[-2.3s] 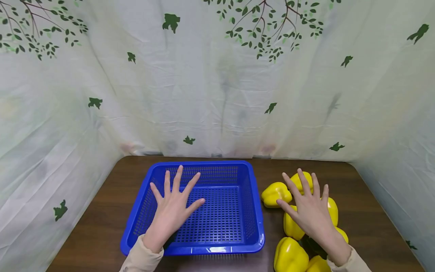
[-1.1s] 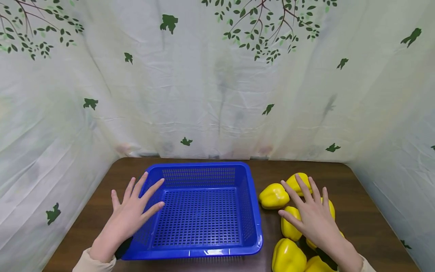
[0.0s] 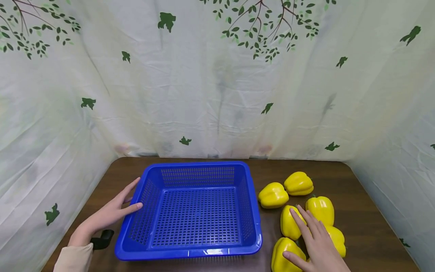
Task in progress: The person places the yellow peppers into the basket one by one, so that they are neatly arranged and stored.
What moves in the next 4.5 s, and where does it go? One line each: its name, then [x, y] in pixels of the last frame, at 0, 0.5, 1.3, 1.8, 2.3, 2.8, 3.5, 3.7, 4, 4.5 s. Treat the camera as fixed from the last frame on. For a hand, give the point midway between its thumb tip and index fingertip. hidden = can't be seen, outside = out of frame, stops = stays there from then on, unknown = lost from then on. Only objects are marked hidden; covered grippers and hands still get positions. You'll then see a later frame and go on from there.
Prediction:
yellow bell pepper: [287, 256] [287, 256] [287, 256] [287, 256] [281, 256] [281, 250] [277, 229] [274, 223] [263, 215] [244, 208]
right hand: [279, 229] [278, 245] [280, 251] [278, 250] [272, 251] [271, 247] [268, 229] [266, 221] [256, 215] [238, 208]

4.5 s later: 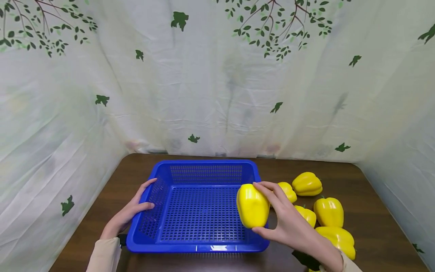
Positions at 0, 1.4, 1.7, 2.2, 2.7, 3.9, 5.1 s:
yellow bell pepper: [253, 206] [202, 183] [196, 182] [186, 184] [182, 183] [178, 185] [177, 191]
right hand: [246, 206] [196, 182] [189, 180] [180, 182] [175, 181] [171, 185] [170, 188]

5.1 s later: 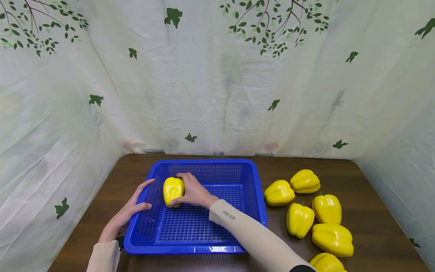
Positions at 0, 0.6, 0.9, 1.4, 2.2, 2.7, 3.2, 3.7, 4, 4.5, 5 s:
right hand: [167, 189] [170, 184] [173, 181] [195, 167] [231, 160] [250, 168] [273, 180] [286, 192] [292, 201] [301, 214] [299, 218]

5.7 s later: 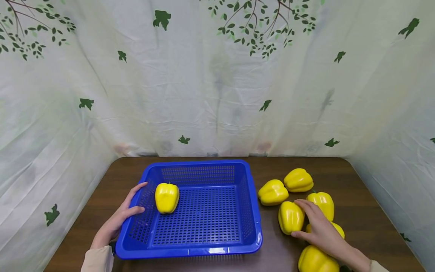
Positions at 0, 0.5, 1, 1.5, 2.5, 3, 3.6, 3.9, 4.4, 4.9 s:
yellow bell pepper: [291, 218] [290, 218] [289, 214] [282, 207] [253, 193] [236, 189] [219, 186] [211, 182] [195, 181] [187, 183]
right hand: [285, 216] [285, 216] [284, 210] [278, 204] [250, 190] [233, 187] [216, 184] [207, 180] [190, 178] [182, 180]

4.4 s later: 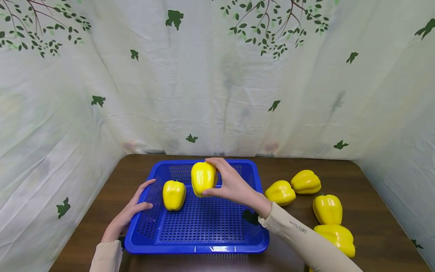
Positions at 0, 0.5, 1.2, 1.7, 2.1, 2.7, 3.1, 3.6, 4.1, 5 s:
yellow bell pepper: [204, 179] [196, 182] [194, 187] [194, 190] [194, 192] [194, 192] [194, 193] stops
right hand: [198, 176] [190, 178] [187, 185] [187, 188] [187, 191] [188, 189] [188, 189] [189, 187] [191, 178] [222, 167]

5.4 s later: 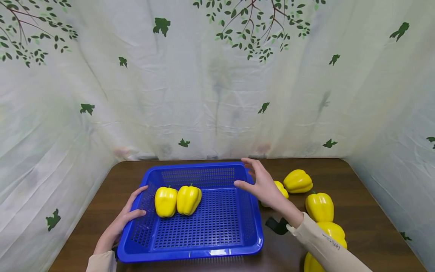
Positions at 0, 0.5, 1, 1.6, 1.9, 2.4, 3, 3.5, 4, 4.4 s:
yellow bell pepper: [278, 191] [278, 191] [278, 191] [272, 193] [272, 194] [273, 192] [272, 192] [272, 191] [274, 185] [272, 179]
right hand: [232, 170] [256, 178] [266, 186] [267, 192] [265, 192] [265, 192] [265, 192] [266, 190] [269, 185] [267, 180]

